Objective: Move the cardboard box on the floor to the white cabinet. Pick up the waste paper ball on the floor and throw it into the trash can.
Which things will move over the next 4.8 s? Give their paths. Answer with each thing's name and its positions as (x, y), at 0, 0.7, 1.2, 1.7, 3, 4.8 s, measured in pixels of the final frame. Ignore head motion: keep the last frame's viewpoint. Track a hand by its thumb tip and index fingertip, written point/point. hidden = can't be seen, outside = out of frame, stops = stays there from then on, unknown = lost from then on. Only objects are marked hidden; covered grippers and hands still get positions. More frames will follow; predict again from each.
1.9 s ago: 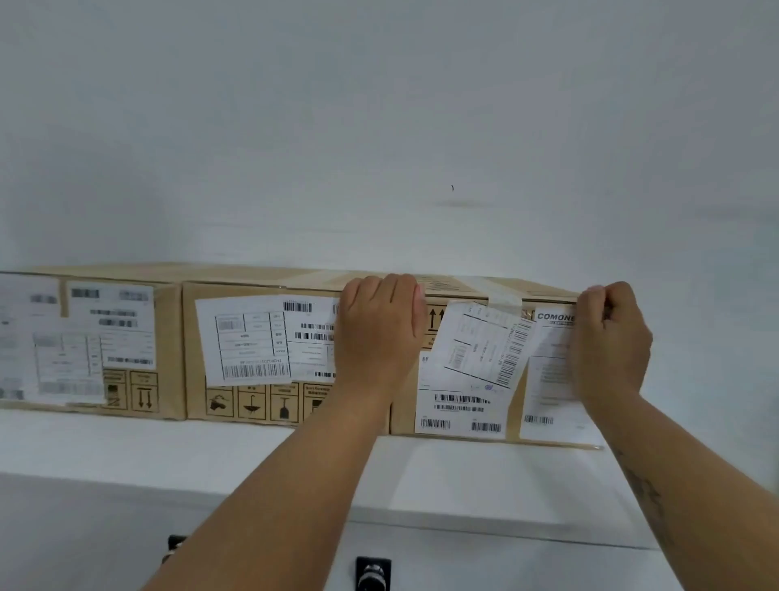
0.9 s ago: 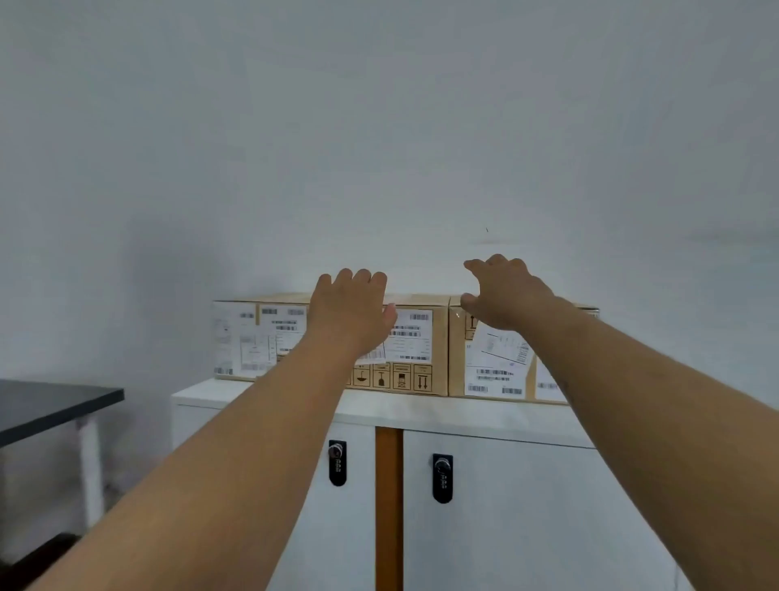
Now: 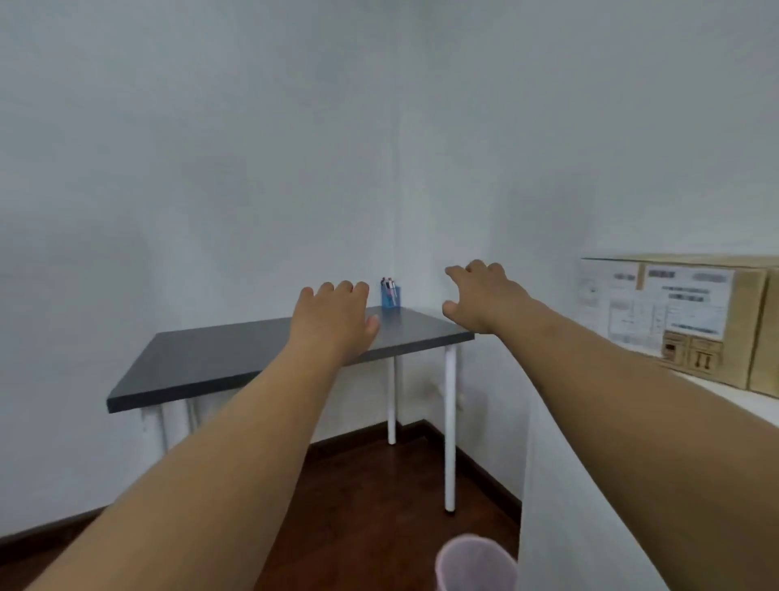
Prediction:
large crumpled white paper: hidden outside outside outside (380, 569) hidden
left hand: (373, 312)/(359, 293) (296, 468)/(285, 448) outside outside outside outside
right hand: (445, 301)/(450, 268) (367, 458)/(371, 432) outside/(372, 569) outside (399, 571)/(399, 571) outside

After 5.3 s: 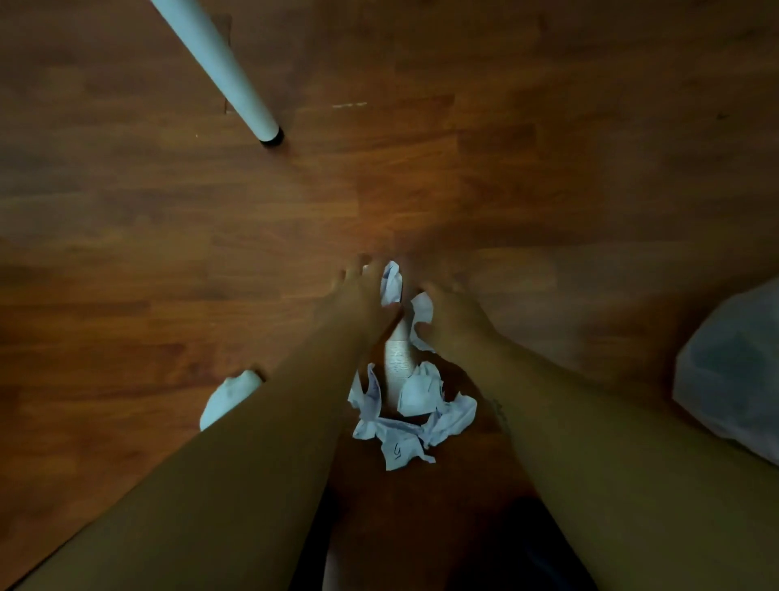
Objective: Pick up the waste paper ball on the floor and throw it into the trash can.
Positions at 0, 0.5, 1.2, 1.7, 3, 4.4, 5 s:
crumpled white paper ball: (389, 283) (388, 277) (544, 242) outside hidden hidden hidden
crumpled white paper ball: (441, 325) (439, 329) outside outside hidden hidden hidden
crumpled white paper ball: (365, 396) (365, 396) (365, 396) (365, 396) (365, 396) (397, 317) outside
crumpled white paper ball: (420, 390) (420, 390) (420, 390) (420, 390) (420, 390) (480, 343) outside
left hand: (397, 303)/(383, 252) (393, 292)/(383, 255) (535, 264)/(531, 234) outside (407, 324)/(401, 270) (420, 313)/(391, 323) outside

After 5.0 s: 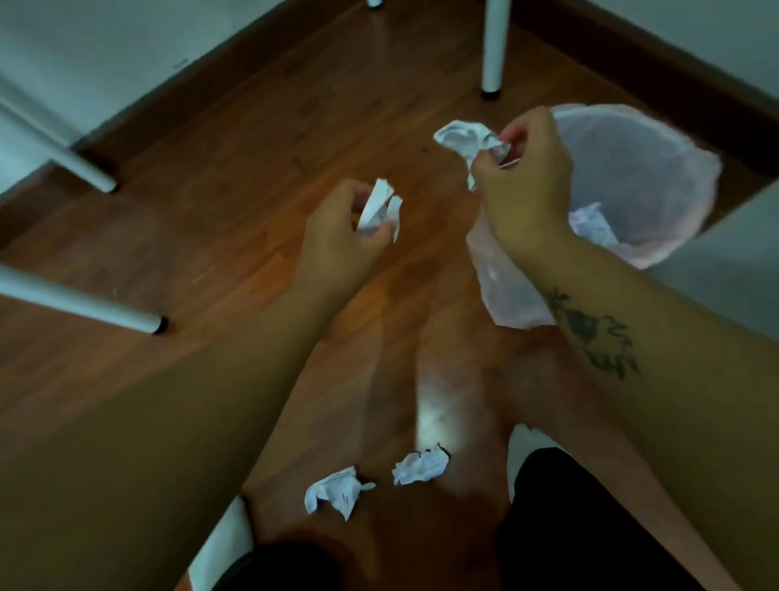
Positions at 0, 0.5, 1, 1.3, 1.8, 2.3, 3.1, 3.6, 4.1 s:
crumpled white paper ball: (380, 208) (601, 175) hidden hidden hidden hidden hidden hidden hidden
crumpled white paper ball: (469, 143) (662, 180) hidden hidden hidden hidden hidden hidden hidden
crumpled white paper ball: (337, 491) (337, 491) (337, 491) (337, 491) (356, 484) (363, 483) (380, 232) (588, 151) hidden
crumpled white paper ball: (421, 464) (421, 464) (421, 464) (421, 464) (407, 472) (418, 469) (498, 202) (644, 173) hidden
left hand: (394, 222)/(382, 203) (613, 184)/(582, 125) (463, 253)/(441, 214) (373, 344)/(350, 307) (375, 502)/(352, 454) (364, 489)/(351, 463) (385, 252)/(377, 239) (576, 161)/(546, 127) (522, 183)/(526, 178)
right hand: (485, 151)/(499, 138) (667, 199)/(696, 184) (523, 233)/(533, 245) (393, 358)/(409, 328) (415, 491)/(389, 440) (429, 468)/(411, 446) (483, 224)/(500, 203) (644, 204)/(645, 180) (616, 259)/(602, 257)

